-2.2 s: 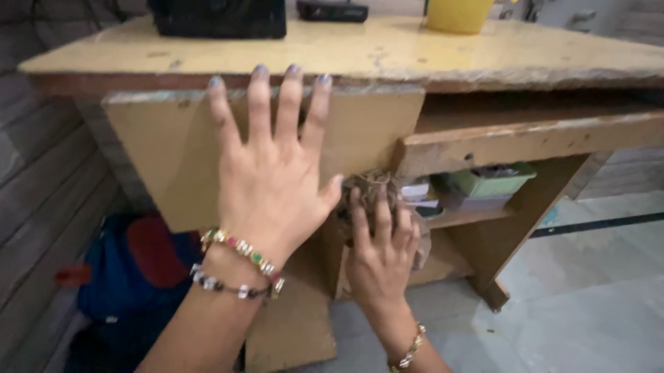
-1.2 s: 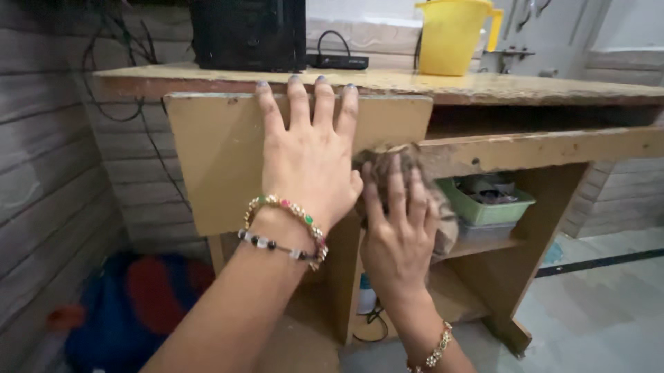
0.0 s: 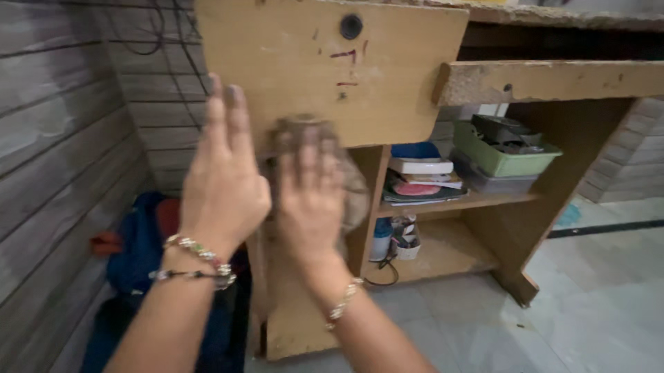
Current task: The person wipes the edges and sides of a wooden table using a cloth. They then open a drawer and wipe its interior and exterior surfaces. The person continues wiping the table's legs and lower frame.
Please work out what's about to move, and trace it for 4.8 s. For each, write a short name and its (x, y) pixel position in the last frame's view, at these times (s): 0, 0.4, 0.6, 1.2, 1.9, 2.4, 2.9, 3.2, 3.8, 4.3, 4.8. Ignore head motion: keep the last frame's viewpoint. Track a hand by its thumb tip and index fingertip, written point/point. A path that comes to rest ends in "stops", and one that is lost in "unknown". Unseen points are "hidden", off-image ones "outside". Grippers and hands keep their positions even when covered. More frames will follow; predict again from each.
brown wiping cloth: (316, 171) (337, 156) (392, 138) (275, 152) (280, 151) (284, 87) (289, 95) (337, 110) (420, 61) (319, 69) (396, 83)
left hand: (247, 166)/(223, 81) (237, 174)/(209, 91) (235, 168)/(207, 90) (208, 190)/(195, 118) (221, 186)/(217, 118) (229, 166)/(232, 107) (229, 163)/(221, 100) (235, 175)/(228, 107) (272, 115)/(268, 44) (246, 108)/(228, 35) (258, 112)/(266, 32)
right hand: (284, 178)/(289, 132) (326, 177)/(302, 141) (379, 175)/(371, 116) (242, 176)/(213, 127) (267, 172)/(236, 115) (237, 105)/(225, 49) (269, 120)/(241, 75) (319, 138)/(294, 104) (387, 76)/(393, 4) (295, 100)/(257, 60) (398, 107)/(411, 12)

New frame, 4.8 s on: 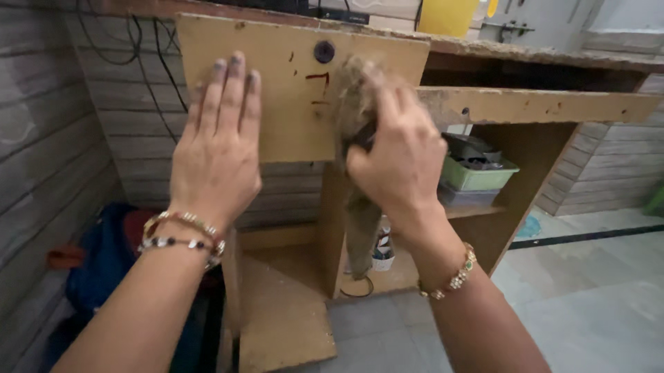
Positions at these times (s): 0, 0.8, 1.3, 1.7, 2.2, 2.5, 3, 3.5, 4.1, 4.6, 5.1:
brown wiping cloth: (363, 119) (371, 87) (359, 103) (269, 77) (348, 121) (347, 150) (378, 110) (380, 110) (376, 164) (371, 156) (321, 174)
left hand: (238, 141)/(248, 71) (276, 120)/(252, 41) (258, 120)/(249, 45) (202, 117)/(161, 38) (206, 165)/(210, 103) (238, 170)/(245, 111) (270, 140)/(277, 84) (280, 138)/(281, 80) (284, 144)/(287, 85) (289, 152)/(289, 93) (247, 171)/(257, 111)
right hand: (365, 139)/(374, 62) (356, 98)/(403, 21) (373, 135)/(347, 80) (231, 84)/(214, 16) (337, 146)/(311, 109) (345, 169)/(331, 125) (345, 123)/(359, 71) (361, 131)/(364, 71) (366, 184)/(370, 134) (361, 176)/(362, 136) (307, 202)/(307, 151)

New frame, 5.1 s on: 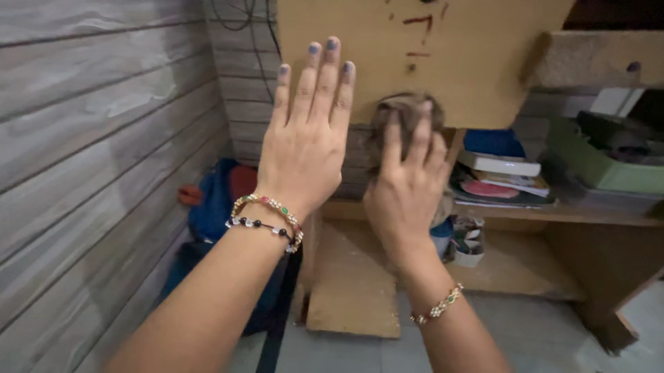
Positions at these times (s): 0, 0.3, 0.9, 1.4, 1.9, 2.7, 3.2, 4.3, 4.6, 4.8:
brown wiping cloth: (407, 140) (396, 98) (372, 116) (369, 84) (339, 181) (328, 196) (313, 151) (320, 286) (304, 278) (303, 304)
left hand: (328, 128)/(345, 62) (298, 114)/(306, 45) (291, 151)/(303, 121) (273, 167)/(272, 101) (276, 197)/(277, 151) (284, 209)/(289, 172) (290, 214)/(298, 182) (282, 273)/(294, 243) (284, 273)/(296, 247) (275, 280)/(291, 254)
right hand: (387, 170)/(395, 113) (386, 142)/(398, 75) (349, 131)/(328, 93) (354, 103)/(321, 27) (341, 200)/(315, 170) (319, 220)/(305, 194) (311, 165)/(295, 132) (324, 301)/(321, 283) (306, 300)/(296, 276) (293, 318)/(299, 293)

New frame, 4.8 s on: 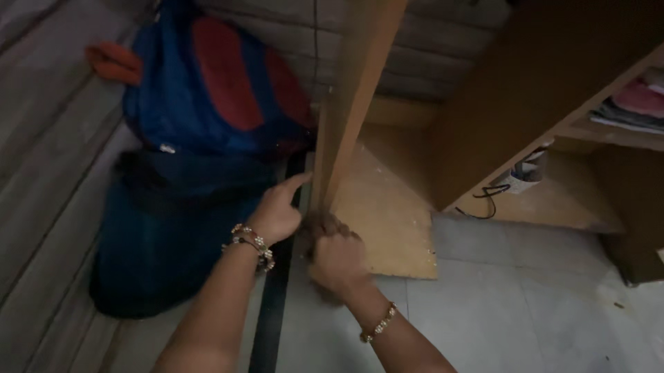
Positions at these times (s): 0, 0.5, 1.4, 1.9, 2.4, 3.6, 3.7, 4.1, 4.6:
brown wiping cloth: (324, 238) (322, 242) outside outside outside (322, 213) (320, 217) (317, 248) (409, 241)
left hand: (289, 209)/(310, 172) (296, 229)/(302, 198) (362, 125)/(320, 63) (356, 132)/(367, 73) (345, 165)/(349, 102) (279, 249)/(289, 200) (287, 256)/(288, 208) (298, 299)/(304, 243) (382, 239)/(376, 219)
right hand: (311, 257)/(316, 222) (302, 269)/(305, 212) (385, 16)/outside (356, 66)/(363, 21) outside (293, 233)/(295, 207) (298, 235)/(297, 208) (338, 280)/(331, 259) (418, 245)/(420, 210)

